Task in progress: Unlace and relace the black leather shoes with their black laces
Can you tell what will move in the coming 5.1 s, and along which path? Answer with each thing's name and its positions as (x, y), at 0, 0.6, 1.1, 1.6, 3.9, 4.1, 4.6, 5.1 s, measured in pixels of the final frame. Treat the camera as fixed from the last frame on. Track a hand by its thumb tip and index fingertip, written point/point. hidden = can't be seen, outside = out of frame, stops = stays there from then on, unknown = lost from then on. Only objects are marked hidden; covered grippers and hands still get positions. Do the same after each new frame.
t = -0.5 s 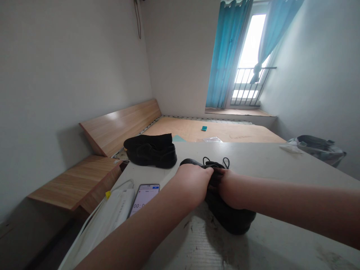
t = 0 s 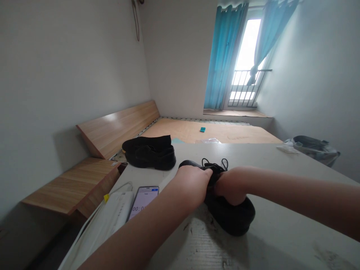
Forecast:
black leather shoe: (218, 201) (218, 197) (218, 198) (217, 198) (222, 195) (223, 191) (220, 195) (225, 208)
left hand: (199, 185)/(211, 179) (201, 185)/(212, 176) (200, 185)/(213, 176) (200, 186)/(212, 177) (221, 207)/(216, 206) (229, 219)/(224, 213) (242, 241)/(233, 235) (225, 234)/(227, 245)
right hand: (234, 200)/(223, 206) (231, 204)/(239, 215) (243, 227)/(251, 220) (241, 233)/(238, 222) (225, 160)/(222, 162) (222, 170)/(219, 163) (220, 174)/(219, 175) (223, 168)/(225, 172)

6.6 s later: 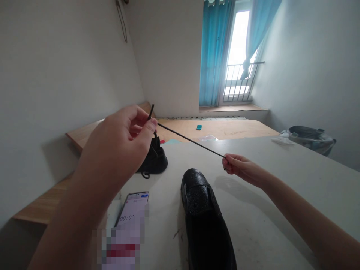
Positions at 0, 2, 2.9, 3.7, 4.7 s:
black shoelace: (180, 136) (154, 125) (164, 195) (173, 203) (180, 243)
left hand: (155, 123)/(153, 130) (80, 100)/(64, 70) (134, 93)/(145, 97) (196, 167)/(201, 165) (212, 187)/(209, 197)
right hand: (225, 156)/(226, 166) (262, 143)/(257, 143) (231, 151)/(229, 147) (214, 177)/(213, 178) (211, 186)/(214, 187)

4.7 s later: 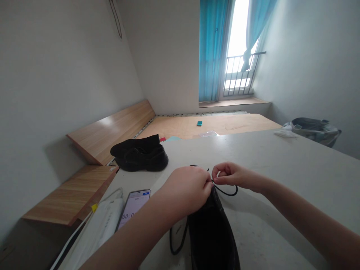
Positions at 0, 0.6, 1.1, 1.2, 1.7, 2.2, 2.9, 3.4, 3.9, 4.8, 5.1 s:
black shoelace: (181, 240) (183, 243) (183, 241) (183, 241) (184, 242) (181, 204) (174, 223) (173, 226) (172, 227) (185, 167) (184, 171)
left hand: (212, 184)/(209, 193) (209, 192)/(205, 197) (210, 185)/(210, 188) (210, 185)/(210, 188) (208, 179)/(208, 185) (192, 151)/(197, 132) (174, 188)/(174, 195) (181, 183)/(181, 192) (182, 184)/(187, 185) (183, 146)/(187, 136) (173, 155)/(177, 135)
right hand: (212, 182)/(215, 183) (217, 190)/(224, 188) (214, 189)/(220, 188) (214, 188)/(220, 187) (213, 182)/(213, 181) (224, 152)/(225, 166) (181, 188)/(196, 191) (189, 187)/(192, 189) (193, 188)/(193, 188) (190, 166)/(193, 170) (190, 170)/(189, 172)

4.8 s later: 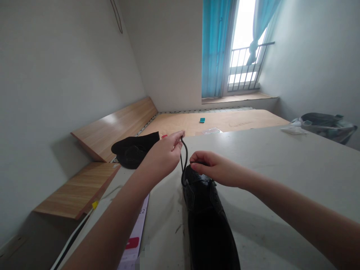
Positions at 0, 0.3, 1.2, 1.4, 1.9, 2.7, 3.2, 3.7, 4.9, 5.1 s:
black shoelace: (184, 167) (184, 170) (188, 161) (188, 157) (195, 154) (219, 159) (211, 167) (216, 164) (206, 163) (209, 163)
left hand: (182, 144)/(186, 134) (172, 153)/(176, 132) (179, 151)/(178, 138) (180, 145)/(182, 125) (190, 149)/(204, 132) (208, 150)/(212, 160) (211, 138)/(205, 158) (208, 142)/(204, 159) (205, 133)/(204, 140) (208, 135)/(210, 141)
right hand: (189, 166)/(192, 169) (189, 169)/(189, 171) (192, 159)/(196, 162) (192, 160)/(196, 162) (193, 166)/(196, 167) (220, 119)/(218, 131) (205, 141)/(211, 152) (207, 136)/(215, 150) (210, 128)/(213, 143) (210, 133)/(214, 147)

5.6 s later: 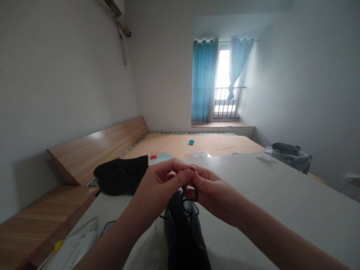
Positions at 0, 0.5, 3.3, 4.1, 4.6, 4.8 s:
black leather shoe: (186, 237) (186, 237) (186, 237) (186, 244) (186, 247) (185, 247)
black shoelace: (189, 199) (188, 197) (186, 193) (198, 232) (201, 205) (201, 190)
left hand: (194, 172)/(193, 178) (194, 171)/(193, 182) (170, 194)/(178, 184) unknown
right hand: (189, 172)/(190, 180) (190, 171)/(183, 188) (184, 174)/(184, 184) (203, 193)/(219, 223) (208, 166)/(219, 192) (207, 158)/(216, 179)

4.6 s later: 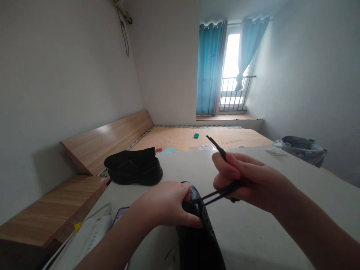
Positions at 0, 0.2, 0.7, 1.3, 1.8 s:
black shoelace: (218, 195) (217, 180) (213, 161) (211, 163) (193, 194)
left hand: (202, 226)/(189, 207) (203, 221)/(193, 201) (212, 190)/(211, 182) (197, 157)/(195, 178) (137, 121)/(146, 133)
right hand: (226, 155)/(237, 183) (224, 146)/(232, 169) (218, 138)/(223, 148) (230, 130)/(228, 140) (241, 121)/(237, 129)

